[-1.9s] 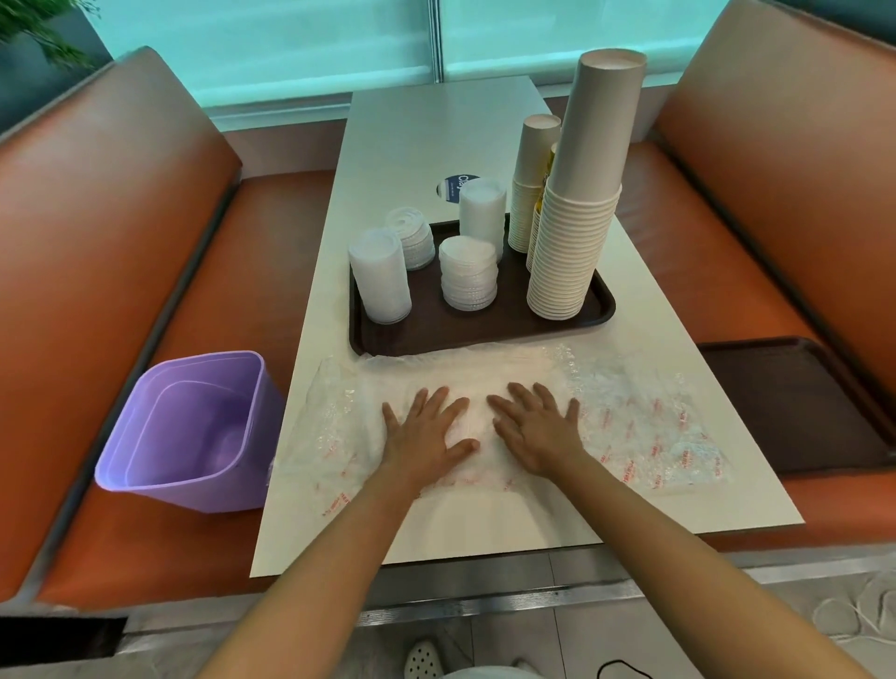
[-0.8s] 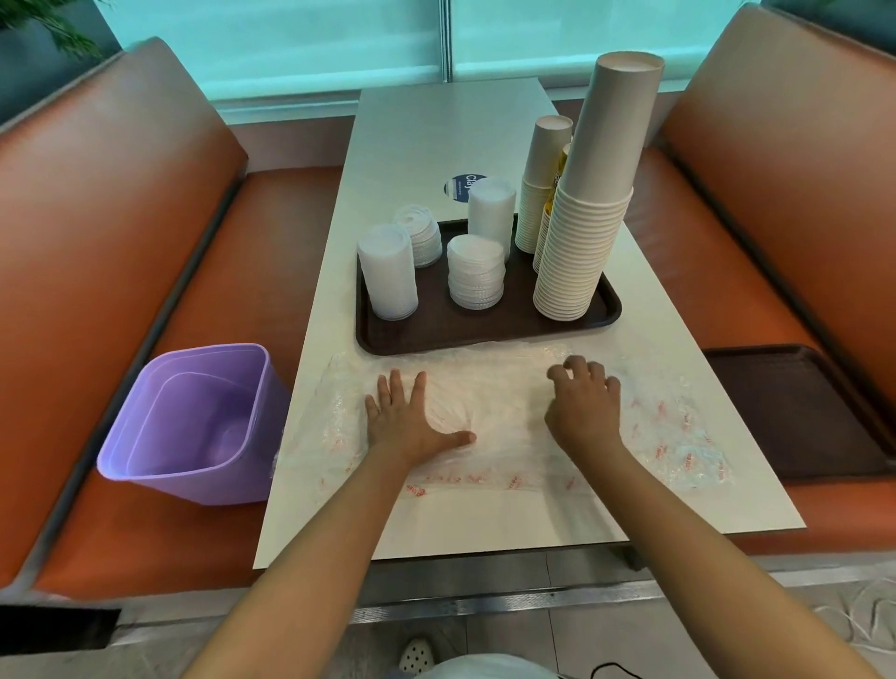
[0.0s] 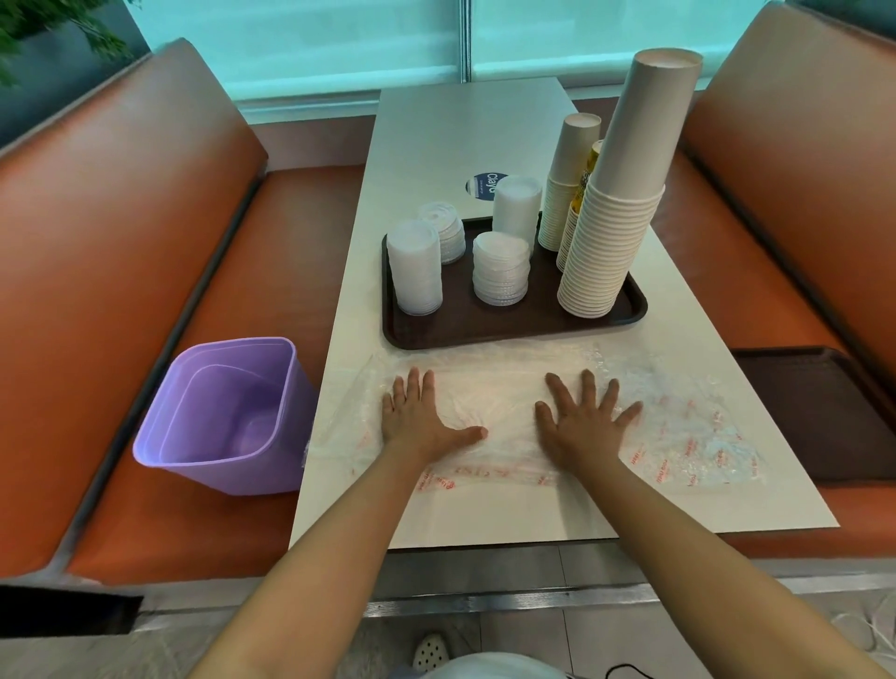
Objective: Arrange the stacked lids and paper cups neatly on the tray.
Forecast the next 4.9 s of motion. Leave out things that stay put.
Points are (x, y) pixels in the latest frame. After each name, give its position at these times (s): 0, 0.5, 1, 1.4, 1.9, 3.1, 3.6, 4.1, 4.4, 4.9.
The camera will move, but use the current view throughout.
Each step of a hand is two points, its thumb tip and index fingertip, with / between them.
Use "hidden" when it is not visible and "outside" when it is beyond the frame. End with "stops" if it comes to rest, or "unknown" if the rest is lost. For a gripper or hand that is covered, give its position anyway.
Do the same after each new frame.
tall stack of translucent lids: (416, 267) (416, 267) (416, 267) (416, 267) (416, 267) (418, 261) (416, 266) (417, 293) (418, 296) (422, 302)
left hand: (480, 421)/(426, 369) (439, 423)/(420, 401) (427, 424)/(422, 405) (466, 437)/(451, 389) (460, 406)/(450, 378) (437, 275)/(394, 211) (426, 280)/(406, 240) (426, 309)/(407, 267) (428, 313)/(409, 264) (447, 204)/(451, 195)
right hand: (540, 402)/(556, 370) (456, 400)/(435, 386) (435, 414)/(434, 373) (505, 403)/(506, 375) (538, 391)/(561, 364) (436, 307)/(452, 271) (408, 302)/(426, 264) (406, 332)/(428, 294) (423, 336)/(435, 295) (515, 262)/(537, 255)

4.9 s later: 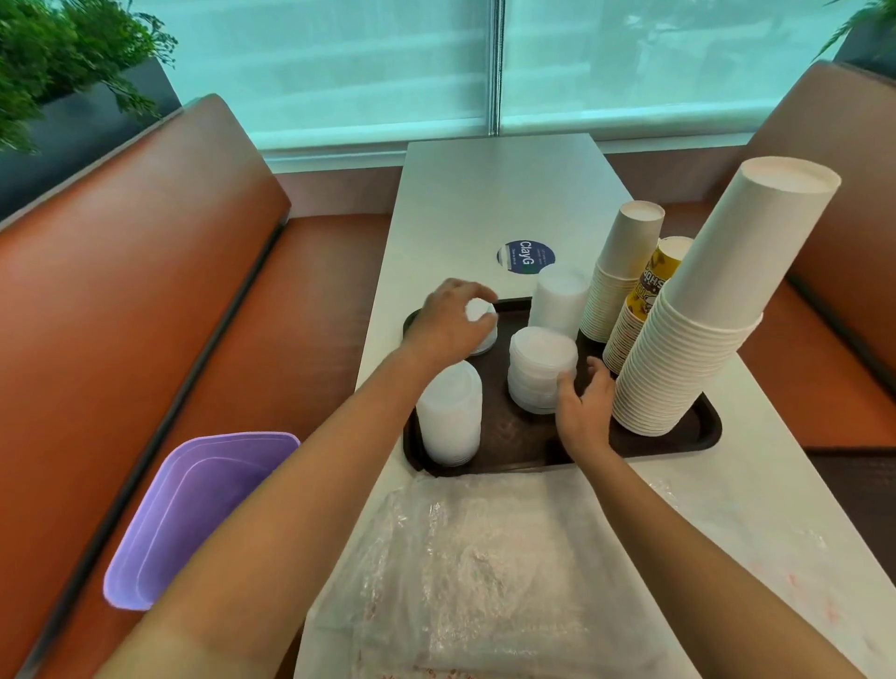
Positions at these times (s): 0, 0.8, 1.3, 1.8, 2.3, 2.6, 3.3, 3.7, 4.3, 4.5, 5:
tall stack of translucent lids: (559, 301) (559, 301) (560, 316) (560, 310) (558, 312) (555, 312) (555, 312) (564, 335) (558, 358) (560, 363) (556, 370)
medium stack of white lids: (540, 370) (497, 371) stops
left hand: (488, 312)/(492, 298) (505, 343)/(510, 323) (573, 307)/(578, 251) (566, 286)/(569, 263) (562, 288)/(566, 264) (561, 290)/(567, 266) (559, 293)/(561, 271) (571, 318)/(570, 295) (556, 339)/(561, 320) (560, 320)/(553, 307) (484, 342)/(443, 353)
right hand: (563, 370)/(587, 358) (521, 364)/(536, 350) (534, 349)/(582, 326) (529, 346)/(577, 324) (526, 348)/(582, 320) (520, 346)/(582, 317) (523, 351)/(577, 328) (533, 379)/(580, 355) (519, 401)/(573, 355) (528, 408)/(569, 364) (526, 414)/(563, 365)

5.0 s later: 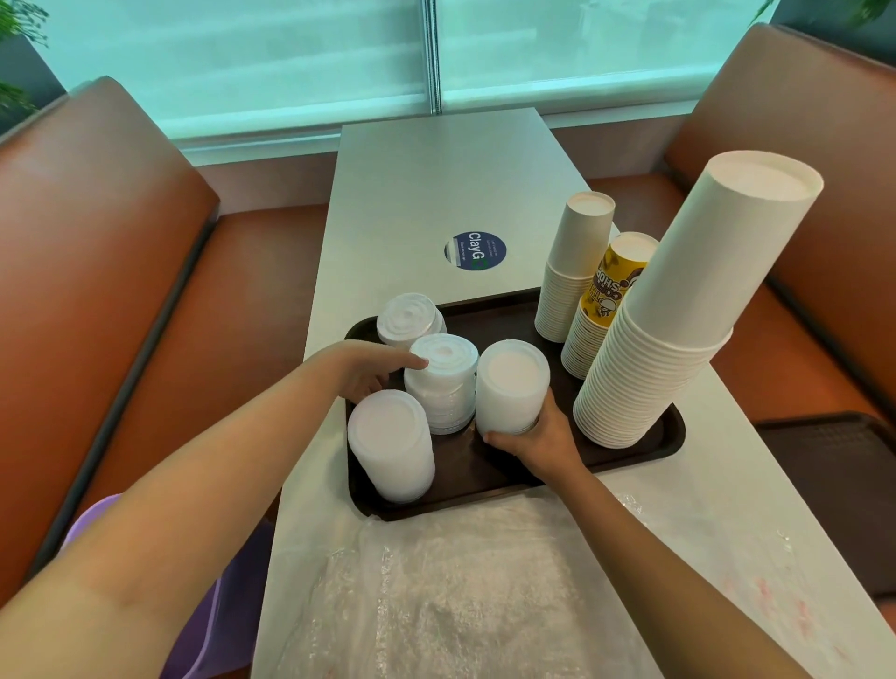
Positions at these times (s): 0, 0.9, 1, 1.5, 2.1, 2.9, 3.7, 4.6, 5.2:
tall stack of translucent lids: (511, 388) (514, 388) (513, 388) (521, 386) (520, 389) (493, 398) (450, 390) (375, 369) (372, 367)
medium stack of white lids: (444, 382) (443, 387) (443, 386) (460, 367) (472, 355) stops
left hand: (429, 363)/(388, 374) (423, 378)/(411, 370) (430, 377)/(410, 369) (451, 367)/(433, 368) (468, 343)/(438, 358) (485, 370)/(484, 344) (423, 368)/(433, 359) (349, 354)/(359, 344) (367, 339)/(360, 319)
right hand: (482, 438)/(520, 377) (483, 437)/(521, 377) (484, 436)/(522, 376) (487, 432)/(531, 374) (487, 437)/(527, 378) (460, 450)/(506, 388) (442, 441)/(468, 396) (400, 414)/(402, 381) (443, 455)/(416, 426)

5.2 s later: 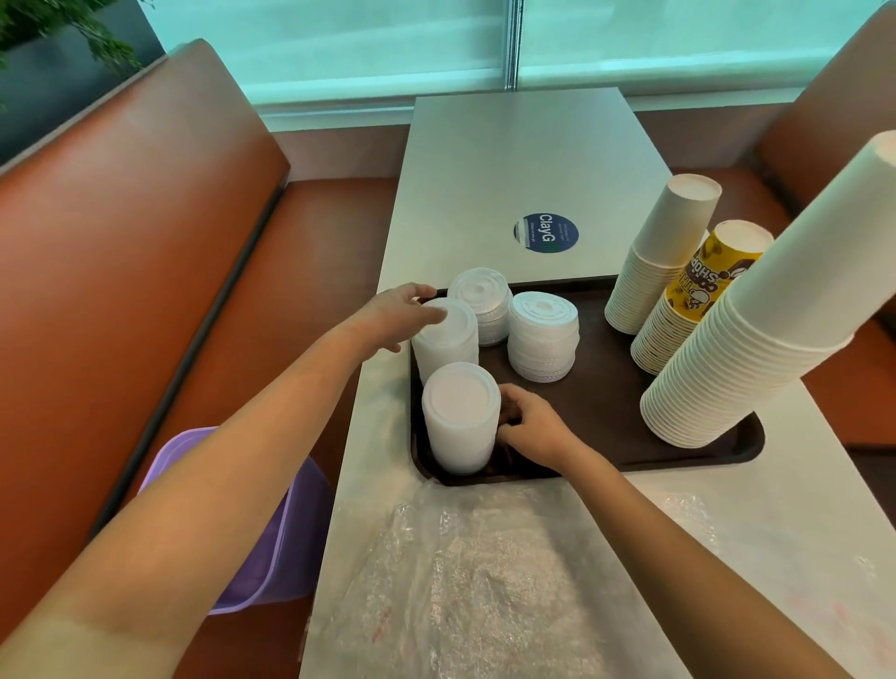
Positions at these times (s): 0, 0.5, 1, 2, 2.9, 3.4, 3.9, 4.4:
medium stack of white lids: (542, 336) (542, 336) (542, 336) (548, 339) (527, 377) (514, 371) (519, 387) (532, 423)
left hand: (443, 308)/(435, 287) (443, 315)/(431, 293) (457, 312)/(456, 284) (547, 333)/(561, 311) (529, 368)/(554, 327) (516, 358)/(536, 319) (531, 382)/(541, 333) (546, 421)/(555, 369)
right hand: (503, 431)/(480, 399) (497, 440)/(480, 420) (485, 446)/(476, 418) (527, 376)/(588, 311) (516, 405)/(552, 344) (509, 398)/(542, 344) (520, 425)/(545, 350) (536, 456)/(545, 380)

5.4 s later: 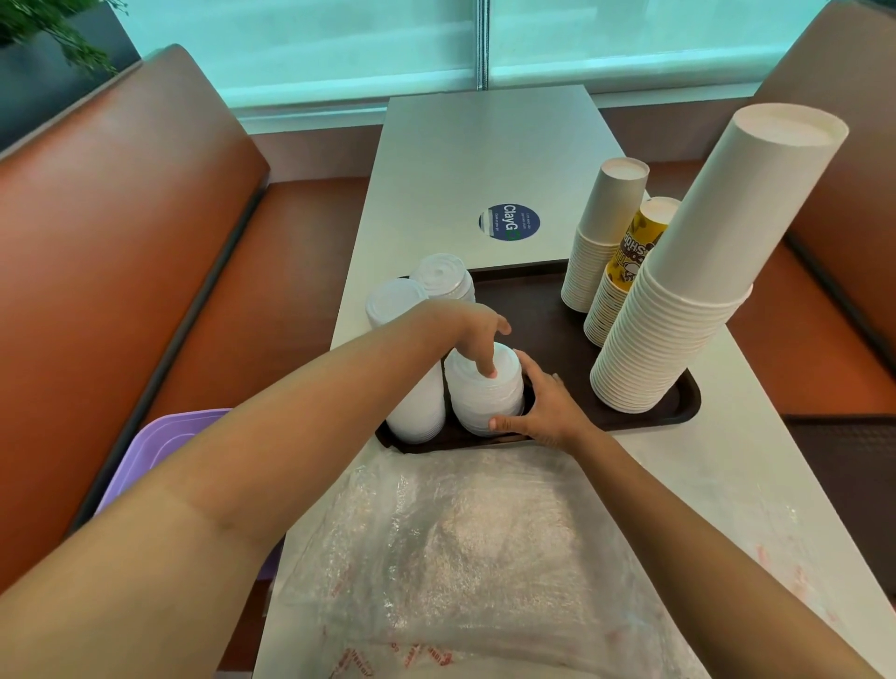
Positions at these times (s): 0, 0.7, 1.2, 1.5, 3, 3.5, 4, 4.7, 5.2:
short stack of white lids: (442, 281) (442, 281) (442, 281) (445, 283) (471, 318) stops
left hand: (497, 371)/(508, 325) (450, 249)/(447, 236) (421, 254)/(413, 244) (437, 270)/(440, 270) unknown
right hand: (481, 416)/(503, 351) (519, 315)/(516, 303) (480, 279)/(483, 273) (470, 278)/(479, 270) (495, 317)/(494, 306) (497, 321)/(495, 310) (503, 314)/(502, 306) (512, 275)/(513, 260) (555, 351)/(556, 332)

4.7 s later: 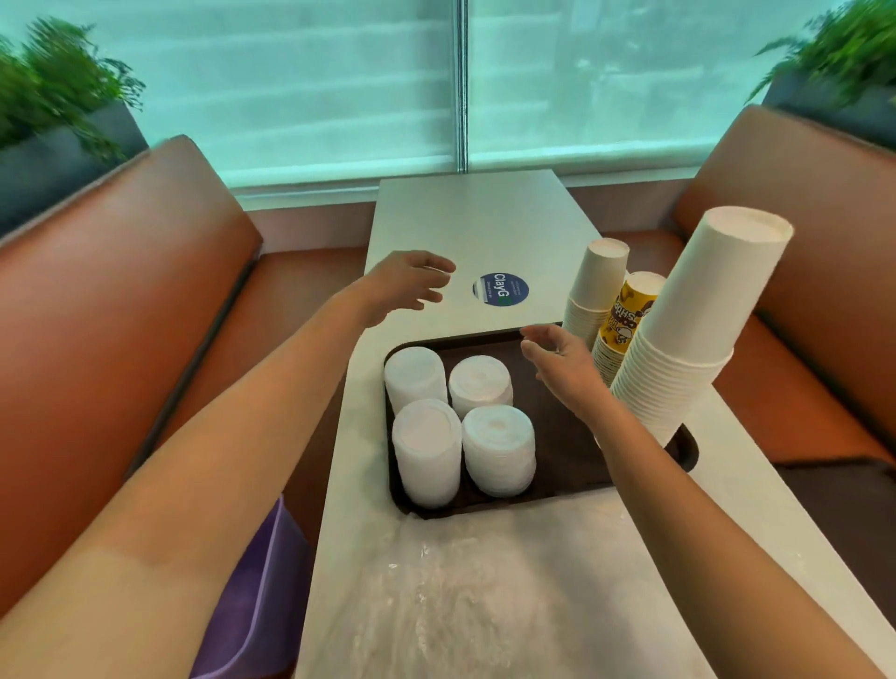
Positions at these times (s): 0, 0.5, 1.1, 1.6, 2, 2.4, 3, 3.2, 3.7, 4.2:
tall stack of large white paper cups: (689, 336) (689, 336) (689, 336) (689, 336) (687, 345) (661, 347) (581, 318) (570, 307) (570, 300) (569, 293)
stack of yellow printed paper cups: (623, 322) (623, 322) (623, 322) (623, 322) (623, 322) (623, 322) (623, 322) (623, 322) (623, 322) (636, 336)
left hand: (451, 280)/(459, 274) (533, 381)/(543, 361) (596, 427)/(594, 391) (714, 347)/(651, 260) (776, 347)/(689, 234) (715, 341)/(645, 242) (623, 311)/(554, 241) (607, 300)/(540, 232) (602, 291)/(528, 229) (682, 325)/(682, 287)
right hand: (522, 341)/(521, 327) (572, 412)/(569, 394) (663, 456)/(671, 434) (672, 428)/(709, 379) (656, 430)/(683, 376) (617, 434)/(651, 388) (552, 399)/(588, 353) (542, 385)/(578, 344) (563, 401)/(579, 362) (627, 404)/(643, 374)

